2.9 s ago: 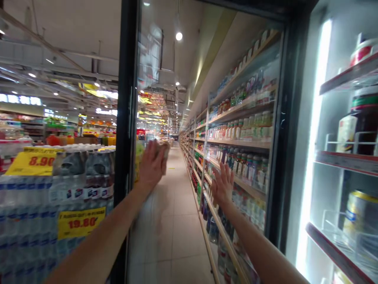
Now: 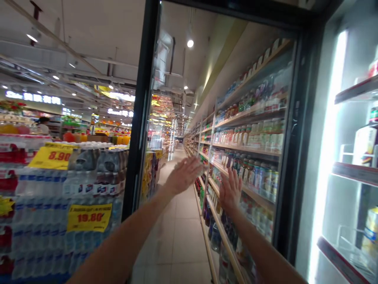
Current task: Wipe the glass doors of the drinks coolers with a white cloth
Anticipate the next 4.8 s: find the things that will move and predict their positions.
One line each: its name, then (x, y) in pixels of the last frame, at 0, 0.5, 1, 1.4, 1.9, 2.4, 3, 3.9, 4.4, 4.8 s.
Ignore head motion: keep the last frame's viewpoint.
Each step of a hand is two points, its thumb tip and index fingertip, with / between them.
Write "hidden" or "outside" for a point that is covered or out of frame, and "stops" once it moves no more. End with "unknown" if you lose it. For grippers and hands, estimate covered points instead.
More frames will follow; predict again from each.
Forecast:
white cloth: (196, 166) (197, 167) (196, 169) (192, 182) (188, 188) (193, 152) (203, 164) (190, 159) (200, 165) (181, 153)
left hand: (192, 173)/(200, 162) (194, 176)/(200, 166) (193, 178)/(201, 169) (184, 188)/(194, 180) (183, 194)/(193, 187) (198, 169)/(204, 158) (199, 170)/(206, 159) (190, 168)/(193, 154) (194, 172)/(205, 163) (187, 168)/(192, 156)

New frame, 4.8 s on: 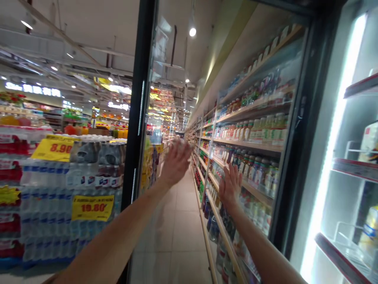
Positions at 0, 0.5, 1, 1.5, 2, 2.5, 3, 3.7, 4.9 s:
white cloth: (181, 148) (189, 168) (200, 167) (213, 174) (205, 163) (193, 162) (197, 156) (218, 148) (259, 157)
black-framed glass cooler door: (216, 151) (214, 151) (216, 152) (215, 151) (215, 151) (214, 150) (214, 153) (209, 150) (207, 150)
left hand: (186, 163)/(192, 150) (188, 180)/(198, 169) (195, 175)/(205, 167) (203, 177)/(213, 170) (201, 172)/(211, 164) (190, 172)/(199, 163) (199, 166)/(205, 152) (172, 168)/(173, 154) (186, 168)/(187, 154)
right hand: (222, 180)/(224, 167) (222, 180)/(224, 167) (222, 180)/(225, 167) (222, 180)/(224, 167) (222, 180)/(225, 167) (223, 180)/(225, 167) (217, 179)/(219, 164) (213, 159)/(212, 156) (248, 163)/(250, 153)

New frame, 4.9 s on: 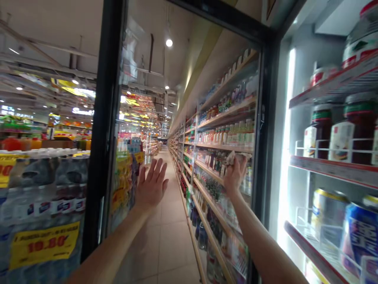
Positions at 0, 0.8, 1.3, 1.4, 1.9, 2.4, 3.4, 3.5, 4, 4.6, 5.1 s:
white cloth: (234, 159) (242, 164) (231, 163) (244, 164) (227, 159) (219, 160) (225, 166) (209, 167) (195, 163) (179, 151) (196, 145)
black-framed glass cooler door: (187, 157) (188, 158) (186, 156) (187, 156) (185, 156) (185, 156) (195, 160) (196, 159) (190, 156) (185, 150) (184, 149)
left hand: (166, 178)/(166, 163) (165, 178)/(166, 164) (165, 178)/(166, 163) (165, 178)/(166, 163) (165, 178)/(166, 163) (165, 178)/(166, 163) (166, 179)/(166, 164) (166, 179)/(166, 164) (164, 179)/(166, 164) (151, 161)/(145, 145) (150, 162)/(145, 146)
right hand: (226, 166)/(227, 156) (238, 164)/(231, 161) (228, 165)/(230, 155) (234, 164)/(238, 154) (231, 158)/(230, 150) (216, 170)/(216, 159) (215, 173)/(220, 161) (203, 177)/(207, 164) (195, 173)/(195, 162) (185, 155)/(181, 145) (200, 152)/(197, 141)

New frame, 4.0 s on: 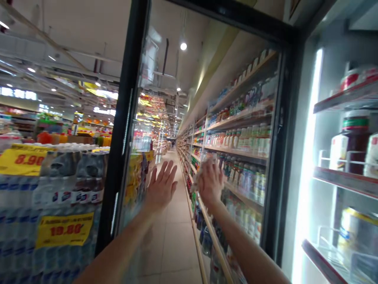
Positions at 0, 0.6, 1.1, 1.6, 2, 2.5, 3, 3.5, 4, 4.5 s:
white cloth: (206, 167) (190, 154) (207, 149) (167, 144) (177, 136) (209, 146) (203, 156) (194, 166) (214, 174) (228, 176)
black-framed glass cooler door: (201, 159) (197, 154) (196, 152) (199, 158) (198, 157) (194, 153) stops
left hand: (175, 181)/(177, 166) (163, 163)/(158, 146) (162, 164)/(158, 147) (149, 165)/(145, 146) (146, 164)/(141, 146) (174, 158)/(171, 139) (178, 158)/(173, 138) (176, 159)/(172, 140) (180, 180)/(181, 165) (180, 179)/(181, 164)
right hand: (206, 178)/(206, 166) (196, 159)/(193, 148) (211, 156)/(209, 145) (169, 149)/(165, 139) (179, 141)/(177, 130) (216, 149)/(218, 137) (205, 164)/(204, 151) (200, 172)/(198, 159) (215, 182)/(215, 169) (224, 185)/(225, 173)

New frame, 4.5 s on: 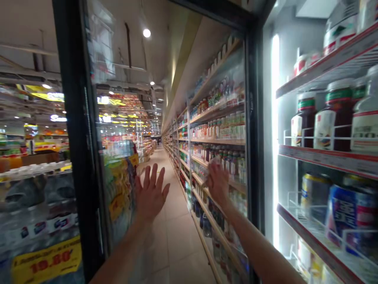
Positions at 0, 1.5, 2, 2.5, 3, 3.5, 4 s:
white cloth: (213, 170) (227, 186) (232, 179) (224, 177) (199, 172) (201, 185) (199, 201)
black-framed glass cooler door: (175, 153) (178, 155) (180, 155) (175, 152) (173, 156) (178, 160) (178, 160)
right hand: (210, 178)/(209, 167) (220, 185)/(223, 173) (223, 182)/(227, 170) (218, 180)/(220, 167) (198, 183)/(197, 170) (205, 192)/(203, 180) (207, 204)/(201, 194)

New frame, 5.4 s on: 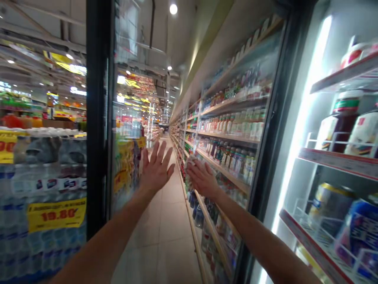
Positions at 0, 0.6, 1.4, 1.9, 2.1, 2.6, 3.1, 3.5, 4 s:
white cloth: (190, 166) (202, 146) (188, 177) (182, 178) (186, 206) (183, 208) (173, 183) (176, 169) (155, 134)
black-framed glass cooler door: (189, 143) (195, 144) (195, 143) stops
left hand: (173, 163)/(173, 147) (206, 168)/(210, 151) (187, 190)/(194, 178) (179, 198)/(186, 186) (176, 214)/(185, 206) (174, 215)/(184, 205) (165, 192)/(175, 180) (170, 179)/(177, 166) (166, 155)/(166, 138)
right hand: (200, 174)/(194, 163) (210, 162)/(215, 146) (214, 166)/(215, 151) (213, 165)/(212, 152) stops

